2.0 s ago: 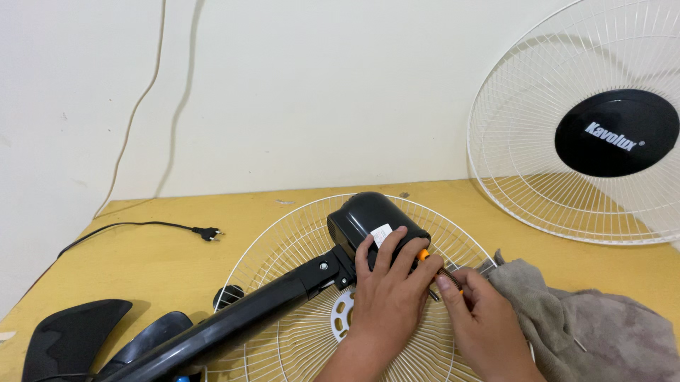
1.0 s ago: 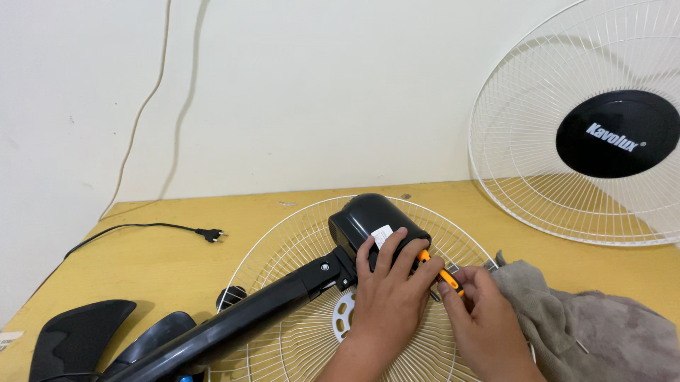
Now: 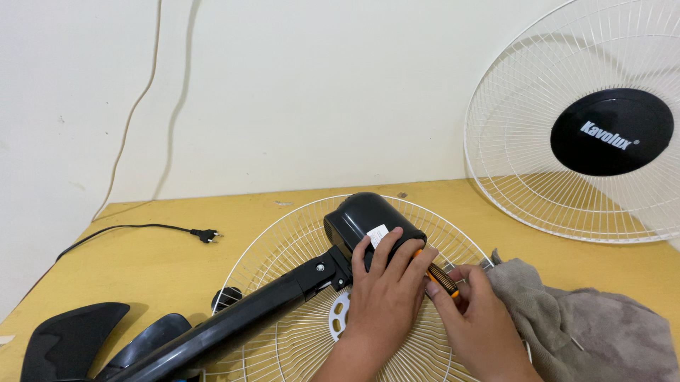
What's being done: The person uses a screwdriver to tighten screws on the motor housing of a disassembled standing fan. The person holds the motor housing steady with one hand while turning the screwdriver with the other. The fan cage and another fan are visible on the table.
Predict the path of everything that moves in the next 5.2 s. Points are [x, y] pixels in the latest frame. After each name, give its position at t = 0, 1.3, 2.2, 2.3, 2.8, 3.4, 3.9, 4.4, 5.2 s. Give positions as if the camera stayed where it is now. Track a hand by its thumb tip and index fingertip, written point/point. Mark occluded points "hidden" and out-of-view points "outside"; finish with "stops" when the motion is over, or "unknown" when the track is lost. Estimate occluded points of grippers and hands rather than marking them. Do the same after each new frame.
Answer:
orange and black screwdriver: [439, 276] [431, 270] [428, 268] [430, 270] [434, 283] [428, 287] [430, 283] [427, 277] [425, 279]
black fan body with motor housing and pole: [276, 295] [281, 302] [279, 307] [280, 308] [272, 297] [265, 289] stops
left hand: [425, 281]/[432, 252] [422, 278]/[427, 238] [396, 261]/[379, 225] [394, 262]/[379, 226] [396, 270]/[387, 233] [396, 272]/[389, 235] [400, 274]/[391, 229] [405, 277]/[392, 228] [410, 274]/[397, 224]
right hand: [435, 284]/[445, 285] [432, 287]/[435, 292] [423, 291]/[434, 300] [422, 293]/[436, 289] [423, 300]/[445, 293] [419, 302]/[432, 311] [425, 297]/[432, 300] [433, 288]/[435, 302] [425, 293]/[436, 299]

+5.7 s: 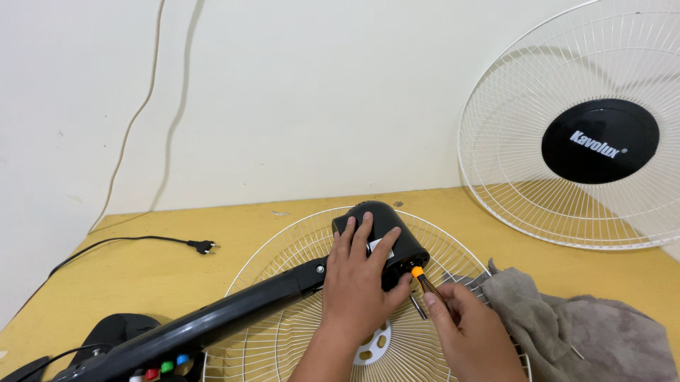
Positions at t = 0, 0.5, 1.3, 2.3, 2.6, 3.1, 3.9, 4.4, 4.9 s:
right hand: [423, 300]/[435, 300] [424, 304]/[444, 294] [421, 301]/[438, 302] [426, 306]/[438, 314] [422, 308]/[442, 305] [421, 305]/[436, 307] [419, 313]/[440, 304] [420, 310]/[440, 308] [423, 307]/[434, 302]

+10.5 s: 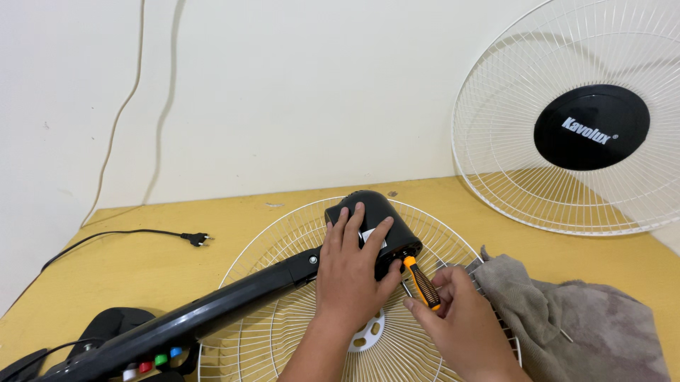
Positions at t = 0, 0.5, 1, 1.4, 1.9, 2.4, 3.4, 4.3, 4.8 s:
orange and black screwdriver: [421, 280] [422, 282] [417, 280] [419, 304] [419, 304] [413, 307] [415, 304] [430, 296] [430, 296]
black fan body with motor housing and pole: [260, 285] [262, 285] [261, 290] [257, 287] [256, 279] [252, 279] [256, 289] [278, 298] [266, 292]
left hand: [396, 265]/[387, 220] [396, 267]/[388, 221] [395, 272]/[394, 233] [393, 279]/[393, 243] [391, 286]/[389, 237] [412, 295]/[414, 342] [425, 319]/[416, 334] [389, 295]/[360, 237] [386, 290]/[362, 232]
right hand: [408, 300]/[430, 290] [406, 300]/[429, 294] [416, 285]/[433, 263] [419, 275]/[413, 232] [413, 286]/[398, 235] [412, 288]/[394, 233] [420, 292]/[395, 233] [417, 285]/[401, 234] [434, 251]/[439, 246]

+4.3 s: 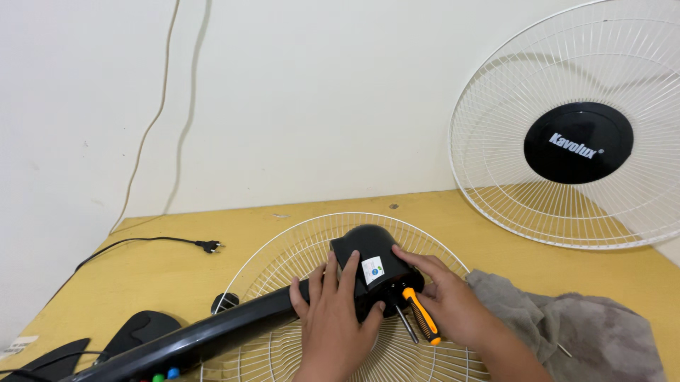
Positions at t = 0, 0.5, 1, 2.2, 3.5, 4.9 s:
orange and black screwdriver: [421, 313] [421, 313] [413, 296] [417, 294] stops
black fan body with motor housing and pole: [270, 310] [259, 303] [257, 298] [260, 294] stops
left hand: [380, 309]/[351, 251] [377, 303]/[354, 245] [377, 295]/[353, 240] [378, 293]/[355, 237] stops
right hand: [408, 299]/[393, 248] [425, 265]/[431, 260] [403, 306]/[424, 311] [413, 311]/[429, 321] [408, 305]/[426, 301] [405, 301]/[424, 291]

